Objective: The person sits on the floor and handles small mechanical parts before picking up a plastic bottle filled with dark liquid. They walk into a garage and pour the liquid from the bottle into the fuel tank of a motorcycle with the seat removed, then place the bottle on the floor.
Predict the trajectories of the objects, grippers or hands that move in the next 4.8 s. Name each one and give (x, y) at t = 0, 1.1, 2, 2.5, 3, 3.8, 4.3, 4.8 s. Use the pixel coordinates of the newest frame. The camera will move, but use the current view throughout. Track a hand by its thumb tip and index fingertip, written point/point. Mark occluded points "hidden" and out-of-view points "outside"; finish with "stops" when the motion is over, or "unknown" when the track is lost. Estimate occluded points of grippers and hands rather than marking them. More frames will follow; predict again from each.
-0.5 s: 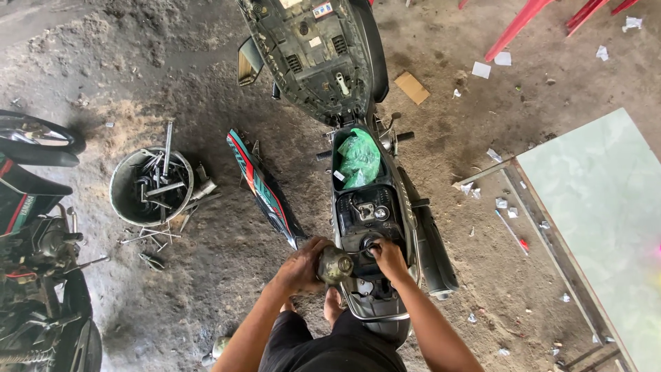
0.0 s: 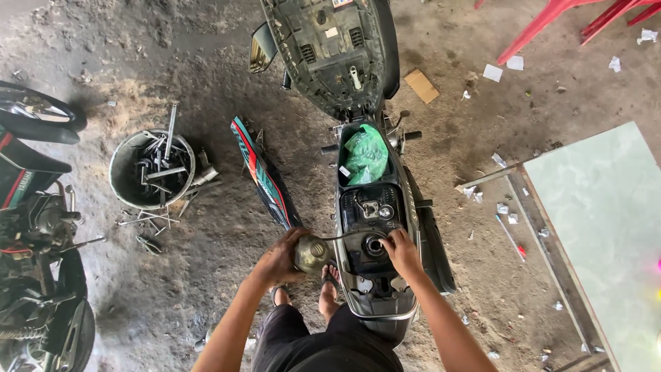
grimy plastic bottle: (311, 253) (303, 248) (230, 277) (288, 243) (286, 249) (285, 245) (267, 257) (248, 265)
thin black hose: (355, 234) (366, 223) hidden hidden hidden hidden hidden hidden
left hand: (306, 278)/(307, 231) (303, 269)/(298, 225) (222, 267)/(228, 253) (285, 262)/(281, 226) (291, 272)/(283, 231) (280, 269)/(272, 226) (272, 276)/(256, 240) (257, 282)/(236, 248)
right hand: (381, 242)/(389, 240) (387, 222)/(387, 232) (362, 173)/(362, 183) (292, 221)/(284, 211) (288, 229)/(276, 233) (293, 248)/(313, 230) (357, 211)/(368, 198) (374, 217)/(385, 203)

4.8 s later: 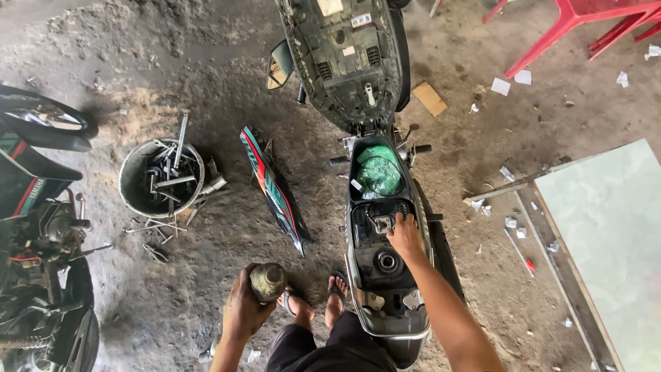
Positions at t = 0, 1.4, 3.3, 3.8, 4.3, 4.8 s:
grimy plastic bottle: (268, 282) (272, 274) (204, 242) (164, 218) (109, 99) (100, 3)
round metal fuel cap: (400, 221) (384, 256) hidden hidden hidden hidden
black hinged motorcycle seat: (345, 50) (345, 50) (389, 228) (280, 179) hidden hidden
left hand: (277, 300)/(256, 265) (281, 293)/(261, 257) (217, 257)/(196, 226) (175, 238)/(159, 204) (121, 122)/(93, 90) (104, 20)/outside
right hand: (388, 232)/(400, 219) (386, 260)/(385, 253) (435, 292)/(448, 293) (168, 222)/(166, 204) (114, 89)/(119, 77) outside

